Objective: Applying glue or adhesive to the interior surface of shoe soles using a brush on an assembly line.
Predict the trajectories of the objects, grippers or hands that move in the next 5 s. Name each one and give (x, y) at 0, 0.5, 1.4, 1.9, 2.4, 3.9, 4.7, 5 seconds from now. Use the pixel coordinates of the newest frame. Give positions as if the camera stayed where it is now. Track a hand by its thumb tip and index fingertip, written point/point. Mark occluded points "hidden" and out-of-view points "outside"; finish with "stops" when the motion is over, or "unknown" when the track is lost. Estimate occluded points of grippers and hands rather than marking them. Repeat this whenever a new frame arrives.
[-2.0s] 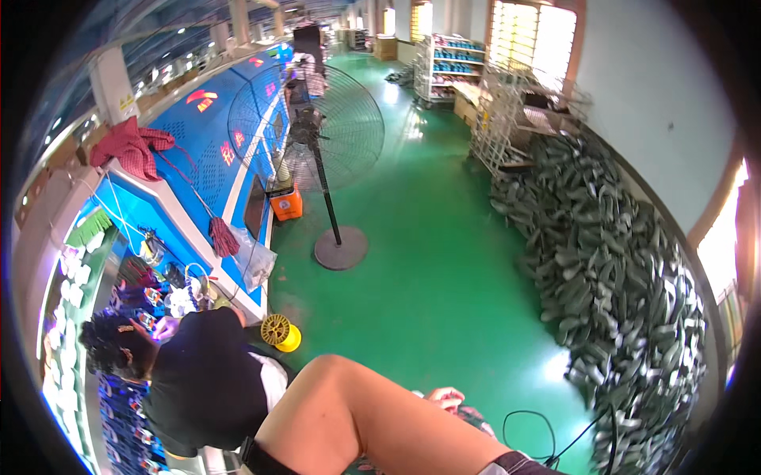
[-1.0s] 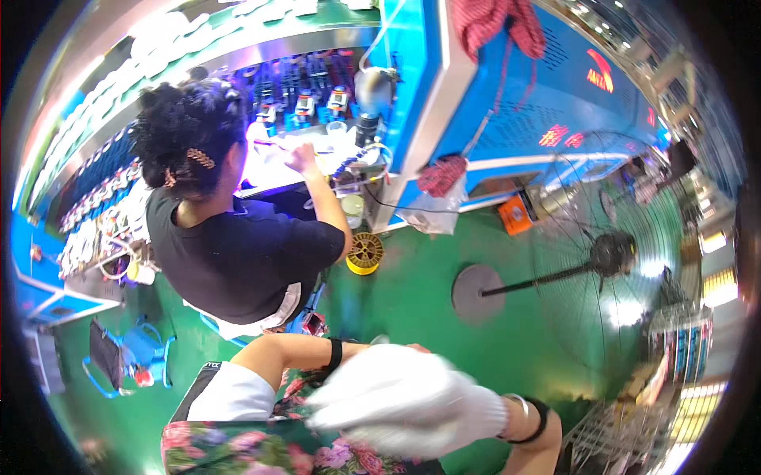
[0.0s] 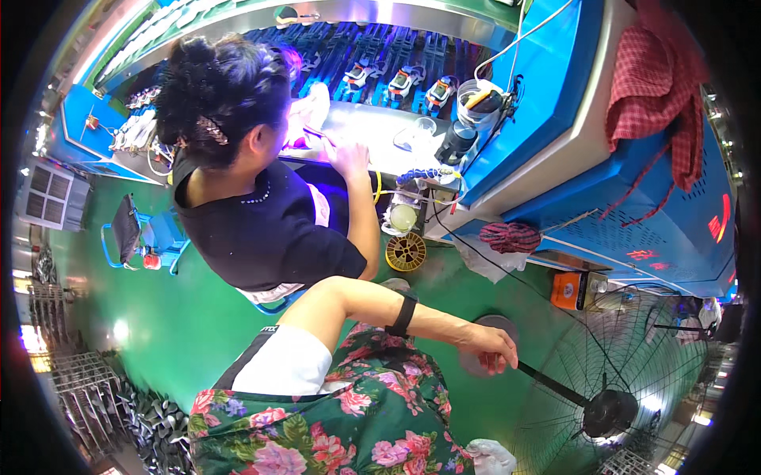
left hand: (512, 362)/(512, 368) (529, 350)/(530, 358) (568, 290)/(566, 295) (571, 265)/(570, 270) (551, 257)/(552, 265) (520, 278)/(521, 289) (515, 280)/(516, 290) (503, 293)/(504, 303)
right hand: (480, 454)/(475, 442) (481, 453)/(478, 451) (388, 309)/(366, 285) (321, 350)/(323, 344) (298, 362)/(295, 359) (324, 307)/(324, 298) (376, 304)/(358, 291) (463, 356)/(462, 337)

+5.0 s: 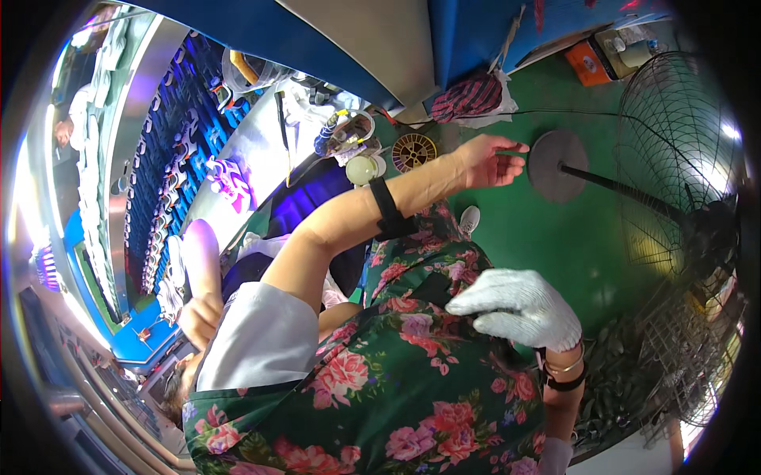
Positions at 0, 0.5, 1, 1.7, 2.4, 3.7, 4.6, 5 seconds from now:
left hand: (513, 143)/(525, 152) (522, 158)/(531, 166) (522, 167)/(531, 173) (517, 180)/(526, 188) (527, 191)/(535, 198) (518, 197)/(525, 204) (496, 181)/(504, 187) (490, 183)/(497, 189)
right hand: (475, 325)/(460, 307) (520, 316)/(506, 299) (511, 317)/(498, 298) (415, 318)/(387, 293) (308, 369)/(262, 352) (337, 380)/(291, 353) (393, 401)/(357, 383) (408, 392)/(372, 370)

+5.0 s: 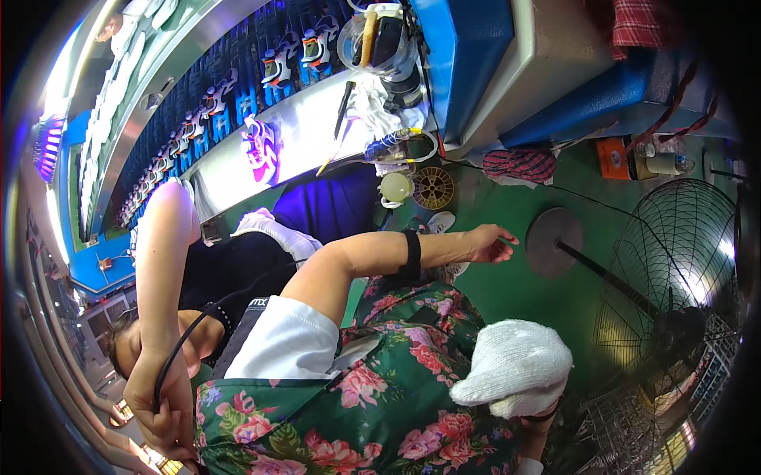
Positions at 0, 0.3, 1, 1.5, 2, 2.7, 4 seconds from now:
left hand: (509, 237)/(514, 244) (508, 235)/(512, 242) (514, 229)/(519, 235) (516, 248)/(521, 253) (514, 252)/(518, 258) (496, 239)/(502, 244) (494, 230)/(502, 236)
right hand: (484, 413)/(467, 392) (496, 412)/(482, 394) (533, 403)/(518, 383) (542, 396)/(519, 374) (535, 391)/(507, 373) (531, 390)/(501, 376) (533, 390)/(500, 376)

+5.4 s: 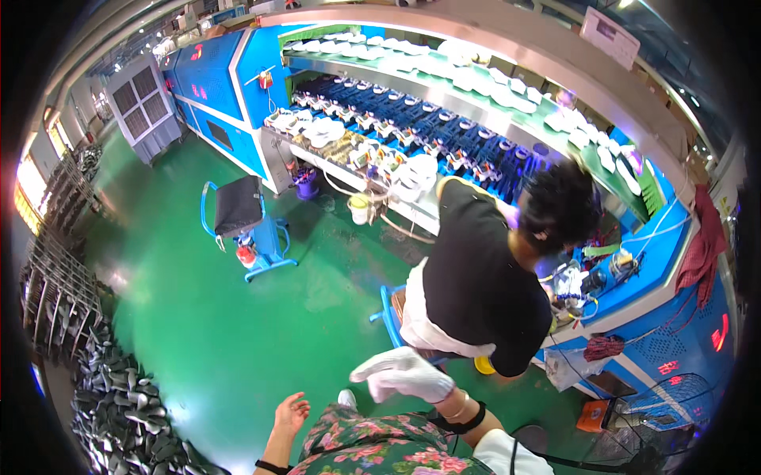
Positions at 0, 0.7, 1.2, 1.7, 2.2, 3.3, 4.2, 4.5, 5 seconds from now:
left hand: (297, 396)/(303, 394) (271, 247)/(272, 242) (312, 116)/(319, 115) (394, 76)/(400, 62) (404, 69)/(407, 65) (430, 79)/(440, 77) (488, 100)/(502, 97) (468, 99)/(478, 93) (389, 79)/(396, 73)
right hand: (379, 382)/(359, 377) (295, 186)/(289, 190) (372, 114)/(377, 113) (442, 91)/(464, 81) (456, 79)/(471, 72) (489, 98)/(504, 99) (540, 124)/(552, 123) (504, 108)/(524, 107) (374, 118)/(376, 120)

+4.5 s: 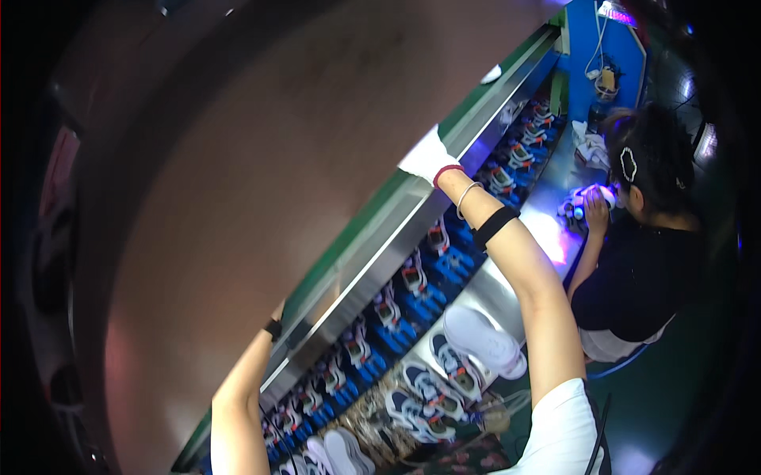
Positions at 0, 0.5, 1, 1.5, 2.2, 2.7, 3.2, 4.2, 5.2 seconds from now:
white shoe sole: hidden (239, 346) (227, 373) (223, 370) (271, 438) (348, 466) (346, 472) (321, 460) (291, 452)
black-handled glue brush: (383, 442) (383, 442) (383, 442) (388, 440) outside outside outside hidden outside
left hand: (326, 219)/(319, 193) (259, 372)/(246, 355) (242, 392)/(227, 375) (213, 391)/(214, 376) (271, 463)/(281, 440) (307, 463)/(340, 443) (311, 471)/(346, 447) (297, 464)/(310, 442) (261, 452)/(300, 445)
right hand: (375, 152)/(382, 113) (386, 436)/(378, 427) (408, 427)/(385, 432) (404, 430)/(392, 423) outside outside outside outside outside

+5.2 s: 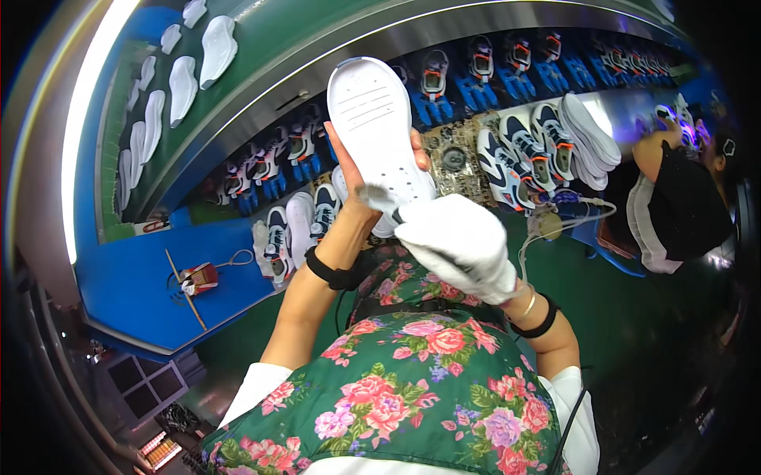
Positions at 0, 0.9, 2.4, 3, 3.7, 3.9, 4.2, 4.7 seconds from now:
white shoe sole: (378, 133) (405, 160) (409, 168) (376, 143) (387, 133) (399, 130) (402, 128) (393, 149)
black-handled glue brush: (402, 217) (401, 245) (410, 202) (401, 205) (388, 251) (403, 210) (399, 219) (420, 170)
left hand: (316, 129)/(404, 122) (365, 112)/(430, 143) (379, 168)/(426, 157) (335, 148)/(405, 126) (334, 129)/(402, 116) (341, 121)/(413, 118) (350, 123)/(412, 121) (364, 144)/(405, 137)
right hand: (419, 242)/(412, 230) (410, 254)/(400, 243) (426, 227)/(415, 214) (420, 226)/(411, 214) (412, 262)/(397, 251) (420, 245)/(402, 232) (418, 243)/(408, 231) (432, 174)/(426, 164)

